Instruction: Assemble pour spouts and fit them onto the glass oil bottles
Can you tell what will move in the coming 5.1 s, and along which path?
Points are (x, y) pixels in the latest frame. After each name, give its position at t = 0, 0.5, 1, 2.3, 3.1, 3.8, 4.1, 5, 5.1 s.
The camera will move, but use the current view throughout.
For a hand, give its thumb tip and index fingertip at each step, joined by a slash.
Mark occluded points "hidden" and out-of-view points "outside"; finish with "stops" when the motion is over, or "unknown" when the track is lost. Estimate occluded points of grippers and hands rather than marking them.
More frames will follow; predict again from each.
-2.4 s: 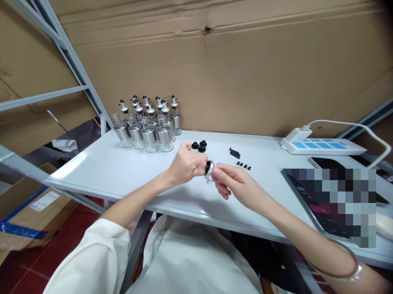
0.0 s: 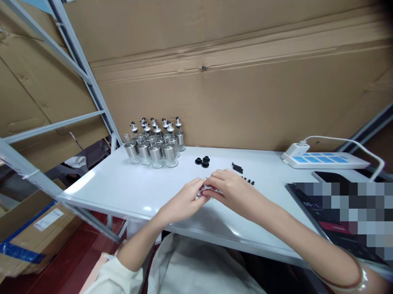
silver pour spout cap: (202, 190) (175, 184) (171, 180) (180, 183) (196, 178) (210, 172) (214, 172) (210, 160) (216, 158)
black spout stopper: hidden hidden hidden hidden hidden (206, 170) (210, 171) (205, 159) (198, 153)
left hand: (208, 195)/(210, 194) (176, 184)/(179, 188) (174, 180)/(176, 188) (183, 184)/(185, 187) (210, 178)/(214, 165) (205, 176)/(205, 168) (207, 177)/(208, 171) (202, 147)/(200, 162) (195, 142)/(193, 158)

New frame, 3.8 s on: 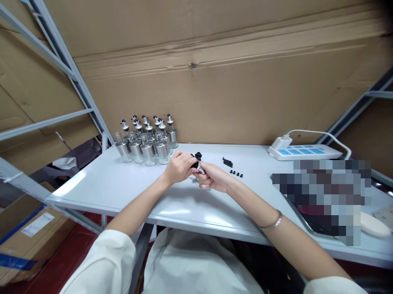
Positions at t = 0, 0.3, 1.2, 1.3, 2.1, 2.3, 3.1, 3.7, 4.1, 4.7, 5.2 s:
silver pour spout cap: (200, 167) (203, 167) (199, 156) (205, 154) (216, 145) (214, 167) (217, 177) (213, 180) stops
black spout stopper: (195, 165) (199, 166) (195, 155) (188, 149) (191, 158) stops
glass oil bottle with steel sleeve: (165, 141) (165, 141) (165, 141) (165, 141) (165, 141) (165, 141) (165, 141) (165, 142) (166, 142) (152, 132) (163, 153)
silver pour spout with black stopper: (161, 125) (161, 125) (161, 125) (161, 125) (161, 125) (161, 125) (161, 125) (160, 124) (162, 123) (137, 100) (158, 133)
left hand: (195, 171)/(196, 164) (196, 172)/(199, 166) (192, 143)/(190, 158) (185, 138)/(184, 154) (190, 162)/(191, 161) (191, 163)/(193, 161) (186, 154)/(189, 153) (162, 126)/(156, 115) (166, 125)/(163, 120) (134, 99)/(134, 92) (160, 132)/(158, 127)
right hand: (192, 159)/(202, 172) (196, 157)/(211, 172) (202, 158)/(204, 161) (207, 156)/(207, 158) (220, 150)/(216, 146) (216, 169)/(215, 169) (222, 183)/(217, 178) (222, 168)/(219, 166) (219, 159)/(217, 158) (217, 157)/(215, 154) (216, 159)/(213, 156)

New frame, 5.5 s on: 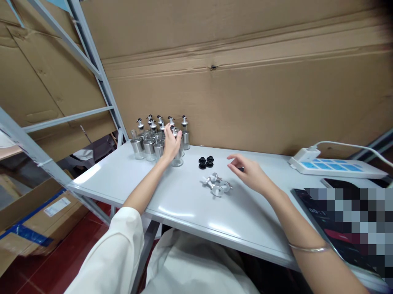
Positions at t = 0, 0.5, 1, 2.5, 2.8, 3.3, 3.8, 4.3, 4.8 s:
glass oil bottle with steel sleeve: hidden hidden (166, 143) (160, 149) stops
glass oil bottle with steel sleeve: (157, 138) (157, 138) (157, 138) (157, 138) (153, 138) (147, 139) (151, 130) (128, 128) (146, 148)
left hand: (180, 131)/(173, 125) (175, 135)/(168, 126) (168, 131)/(163, 128) (158, 137)/(158, 132) (159, 136)/(158, 132) (152, 122)/(149, 119) (152, 116)/(148, 113) (124, 110)/(118, 103) (143, 133)/(139, 129)
right hand: (230, 165)/(227, 162) (228, 166)/(226, 163) (228, 166)/(226, 164) (222, 167)/(221, 166) (222, 168)/(221, 166) (222, 168)/(222, 166) (222, 168)/(222, 169) stops

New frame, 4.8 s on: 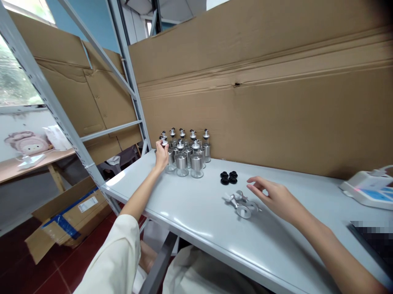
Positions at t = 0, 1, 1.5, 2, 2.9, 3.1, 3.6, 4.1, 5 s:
glass oil bottle with steel sleeve: (165, 145) (165, 148) (163, 141) (148, 143) (160, 156) stops
left hand: (167, 144)/(164, 140) (163, 131)/(161, 131) (165, 130)/(162, 129) (146, 131)/(140, 127) (166, 162)/(162, 154) (167, 161)/(164, 154) (169, 163)/(160, 152) (173, 163)/(155, 147) (186, 170)/(178, 152)
right hand: (248, 186)/(248, 187) (244, 187)/(245, 189) (243, 189)/(244, 191) (242, 188)/(242, 191) (242, 189)/(243, 192) (241, 189)/(242, 192) (241, 189)/(242, 191) (214, 163)/(215, 159) (189, 147)/(191, 144)

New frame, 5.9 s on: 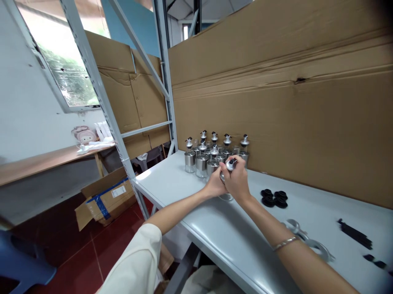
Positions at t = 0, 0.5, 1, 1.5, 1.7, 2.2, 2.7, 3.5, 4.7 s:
glass oil bottle with steel sleeve: (226, 184) (230, 183) (230, 179) (229, 177) (227, 177) (227, 175) (232, 172) stops
silver pour spout with black stopper: (231, 165) (236, 160) (243, 159) (251, 160) (240, 160) (251, 180) (290, 203) (284, 228) (277, 208)
small black spout lever: (233, 161) (240, 154) (252, 156) (261, 157) (251, 158) (264, 183) hidden hidden (382, 242)
left hand: (241, 190)/(233, 167) (244, 196)/(233, 172) (244, 190)/(232, 167) (231, 180)/(226, 164) (229, 177)/(230, 168) (233, 176)/(233, 165) (309, 229)/(315, 210) (312, 250)/(299, 231) (291, 223)/(286, 215)
right hand: (221, 163)/(228, 158) (227, 157)/(233, 154) (237, 151)/(242, 155) (250, 154)/(255, 154) (243, 156)/(242, 151) (251, 184)/(248, 180) (304, 204)/(300, 195) (310, 227)/(301, 232) (378, 237)/(377, 237)

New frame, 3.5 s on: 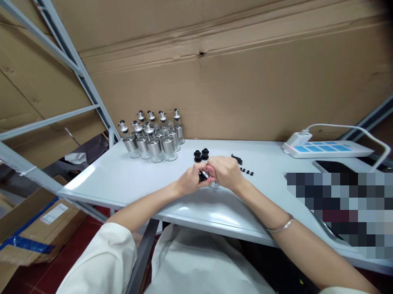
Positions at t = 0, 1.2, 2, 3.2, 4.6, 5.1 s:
silver pour spout with black stopper: (204, 174) (201, 163) (202, 163) (203, 163) (210, 166) (213, 166)
left hand: (213, 180)/(207, 172) (205, 169)/(202, 165) (207, 170)/(204, 166) (207, 171)/(205, 167) (208, 173)/(212, 169) (213, 177)/(215, 174)
right hand: (209, 167)/(209, 172) (243, 158)/(243, 158) (240, 164)/(239, 163) (240, 157)/(237, 158) (214, 161)/(211, 163) (214, 159)/(218, 165)

